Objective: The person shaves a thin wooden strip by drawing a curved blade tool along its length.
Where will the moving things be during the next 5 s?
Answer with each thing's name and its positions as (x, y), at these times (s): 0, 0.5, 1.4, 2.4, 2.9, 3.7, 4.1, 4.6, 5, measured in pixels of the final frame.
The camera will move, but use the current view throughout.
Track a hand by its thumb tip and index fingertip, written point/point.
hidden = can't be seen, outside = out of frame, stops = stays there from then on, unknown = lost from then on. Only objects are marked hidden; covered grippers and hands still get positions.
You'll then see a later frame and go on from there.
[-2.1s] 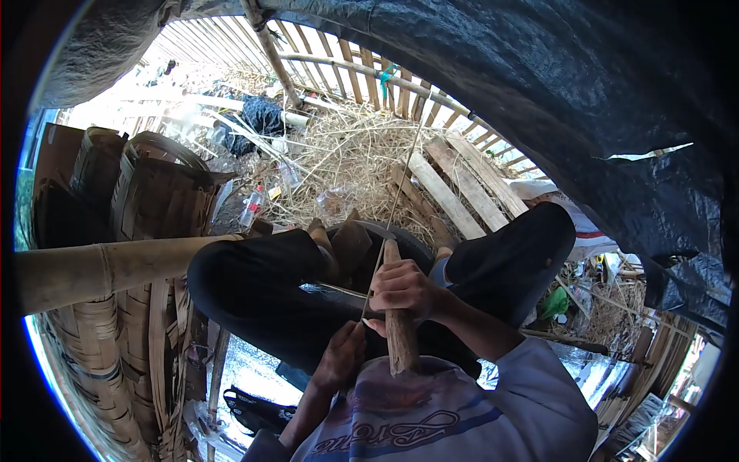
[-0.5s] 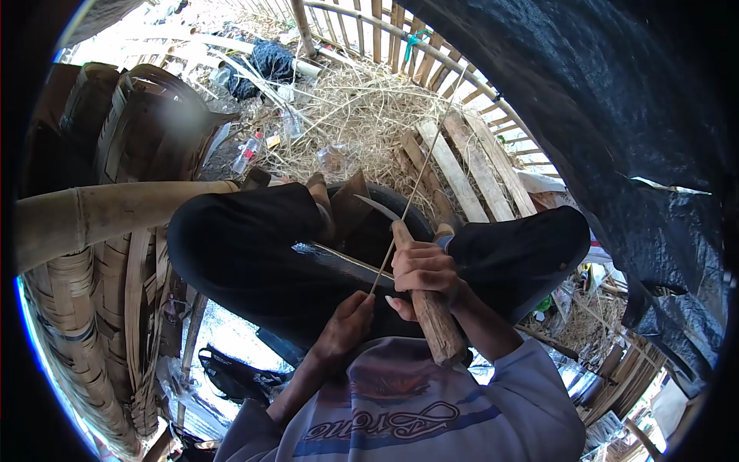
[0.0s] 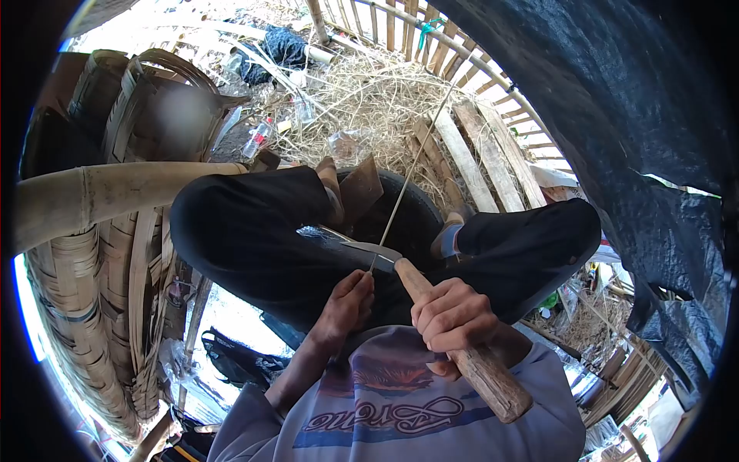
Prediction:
curved knife with wooden handle: (425, 295) (415, 297) (418, 267) (440, 219) (445, 229) (435, 215) (430, 220) (474, 262) (463, 281)
thin wooden strip: (409, 176) (404, 177) (412, 184) (409, 186) (417, 194) (413, 224) (406, 219) (400, 231) (390, 230)
left hand: (370, 274)/(371, 288) (370, 272)/(371, 288) (376, 277)/(376, 292) (375, 274)/(372, 288) (378, 276)/(380, 289) (349, 326)/(345, 341) (377, 283)/(380, 297) (394, 239)/(395, 254) (385, 232)/(390, 248)
right hand: (430, 361)/(440, 346) (404, 365)/(417, 341) (404, 313)/(410, 306) (416, 220)/(426, 220) (427, 211)/(432, 213) (419, 193)/(420, 201) (407, 210)/(409, 213) (508, 257)/(506, 245) (525, 309)/(519, 282)

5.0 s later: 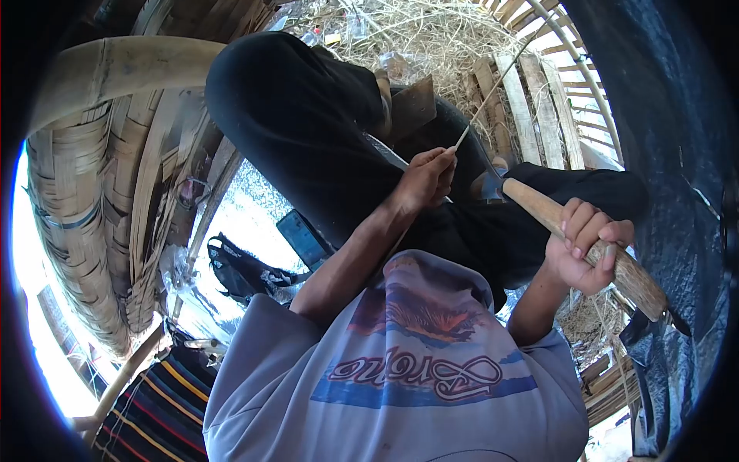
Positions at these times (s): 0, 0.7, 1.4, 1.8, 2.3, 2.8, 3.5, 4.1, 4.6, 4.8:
curved knife with wooden handle: (548, 213) (496, 225) (478, 217) (476, 212) (496, 183) (531, 206) (502, 209) (486, 193) (474, 193) (473, 193)
thin wooden strip: (457, 146) (457, 145) (454, 139) (454, 134) (467, 147) (458, 132) (463, 128) (463, 122) (457, 121) (457, 118)
left hand: (451, 146)/(453, 164) (451, 143)/(452, 162) (449, 147)/(450, 162) (450, 141)/(451, 161) (460, 147)/(455, 173) (450, 134)/(447, 160) (456, 138)/(458, 149) (455, 141)/(459, 152) (448, 141)/(450, 150) (448, 140)/(449, 147)
right hand: (607, 260)/(604, 229) (487, 303)/(498, 278) (451, 280)/(462, 270) (448, 277)/(460, 264) (458, 223)/(470, 217) (489, 249)/(509, 239) (467, 274)/(480, 264) (461, 258)/(461, 242) (448, 254)/(448, 241) (448, 255)/(448, 242)

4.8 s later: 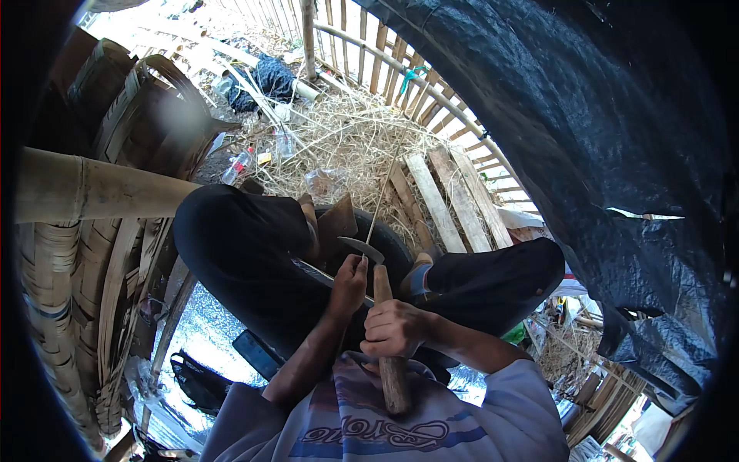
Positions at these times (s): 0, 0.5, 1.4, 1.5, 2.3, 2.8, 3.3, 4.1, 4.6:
curved knife with wooden handle: (385, 303) (400, 303) (396, 275) (408, 265) (390, 307) (395, 288) (400, 291) stops
thin wooden strip: (369, 237) (375, 241) (379, 244) (379, 243) (382, 240) stops
left hand: (364, 258)/(367, 263) (369, 262)/(373, 271) (371, 262)/(373, 274) (370, 265)/(372, 276) (373, 266)/(376, 276) (374, 269)/(373, 276) stops
right hand: (375, 354)/(371, 344) (379, 356)/(386, 342) (373, 324)/(378, 310) (381, 311)/(390, 295) (370, 367)/(374, 350) (372, 337)/(378, 321) stops

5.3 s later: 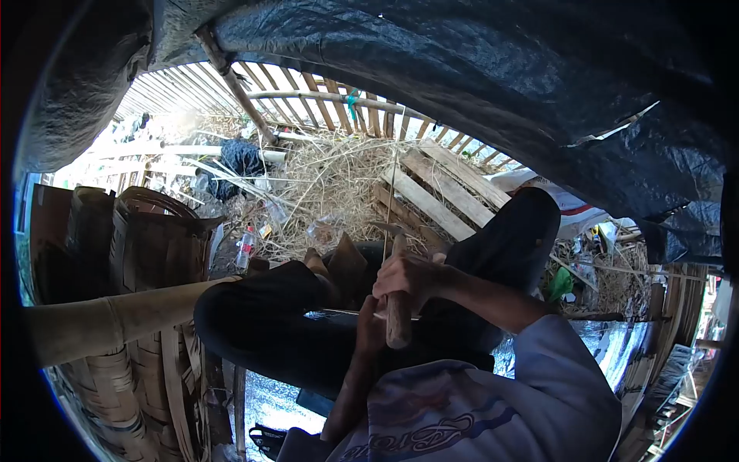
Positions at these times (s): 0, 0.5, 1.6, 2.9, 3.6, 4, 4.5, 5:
curved knife with wooden handle: (398, 268) (403, 257) (404, 233) (416, 267) (392, 257) (384, 263) (380, 268) (385, 250)
thin wooden strip: (385, 248) (386, 246) (365, 268) (356, 268) (356, 260) (363, 260) (362, 259) (374, 257)
left hand: (382, 300)/(389, 301) (381, 300)/(387, 303) (359, 310)/(364, 320) (356, 281)/(361, 294) (358, 283)/(362, 295) (360, 289)/(364, 301) (360, 288)/(365, 299) (370, 294)/(376, 301)
right hand: (389, 313)/(386, 296) (392, 294)/(391, 278) (376, 219)/(381, 225) (413, 291)/(419, 274) (381, 291)/(383, 277) (375, 309)/(374, 293) (376, 318)/(368, 305) (375, 294)/(374, 281)

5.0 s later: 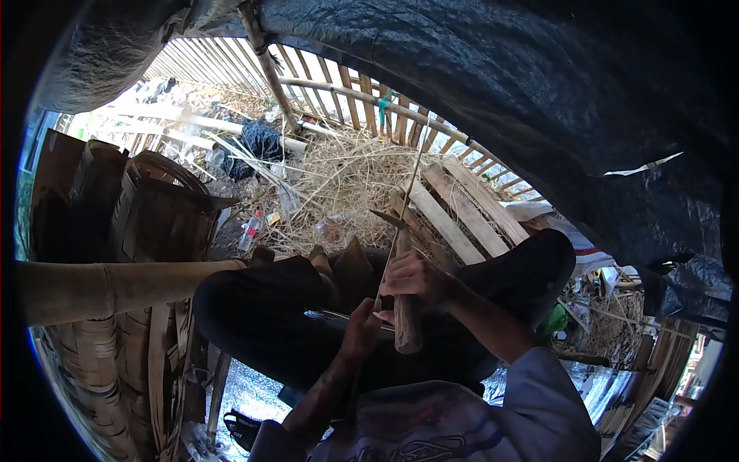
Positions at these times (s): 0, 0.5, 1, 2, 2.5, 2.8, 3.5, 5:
curved knife with wooden handle: (404, 266) (414, 290) (425, 263) (416, 280) (416, 271) (418, 261) (418, 250) (410, 241)
thin wooden strip: (386, 268) (384, 273) (387, 281) (374, 272) (381, 267) (387, 268) (387, 270) (368, 283)
left hand: (376, 304)/(380, 312) (377, 298)/(378, 311) (381, 302)/(382, 315) (372, 295)/(374, 305) (376, 297)/(378, 307) (377, 300)/(380, 310) (378, 303)/(378, 314) (348, 359)/(347, 327)
right hand: (386, 308)/(388, 295) (400, 339)/(398, 322) (404, 301)/(408, 289) (404, 334)/(406, 320) (397, 316)/(397, 295) (396, 304)/(397, 283) (396, 288)/(397, 268) (380, 232)/(389, 235)

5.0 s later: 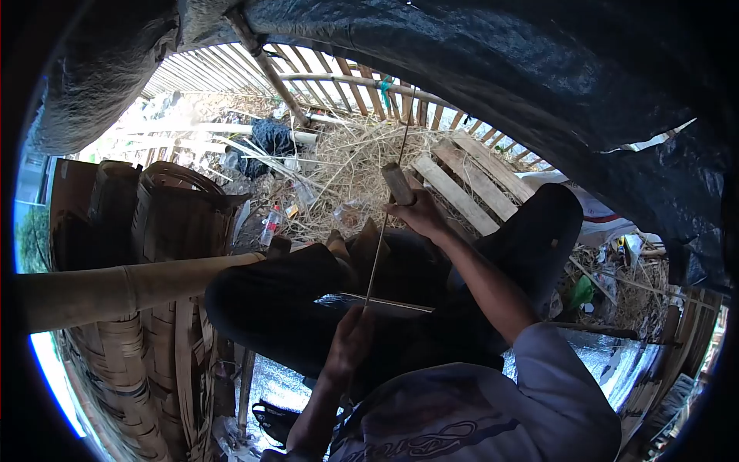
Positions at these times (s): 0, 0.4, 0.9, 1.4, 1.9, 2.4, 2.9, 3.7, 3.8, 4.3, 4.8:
curved knife with wooden handle: (416, 216) (400, 223) (389, 247) (410, 229) (398, 247) (449, 208) (481, 186) (441, 195) (443, 193) (438, 202) (437, 210)
thin wooden strip: (375, 260) (351, 270) (354, 260) (371, 254) (370, 260) (370, 256) (364, 254) (371, 252) (372, 253) stops
left hand: (358, 337)/(357, 305) (346, 287)/(355, 293) (354, 269)/(355, 280) (365, 272)/(371, 285) (368, 262)/(374, 276) (366, 259)/(372, 276) (359, 258)/(364, 272) (370, 261)/(371, 278) stops
right hand: (385, 209)/(395, 212) (374, 207)/(383, 214) (359, 245)/(368, 249) (387, 212)/(393, 220) (368, 252)/(378, 252) (440, 173)/(443, 180) (534, 143)/(525, 149) (494, 137)/(476, 150) (500, 137)/(482, 148) (492, 143)/(475, 156) (487, 148)/(471, 162)

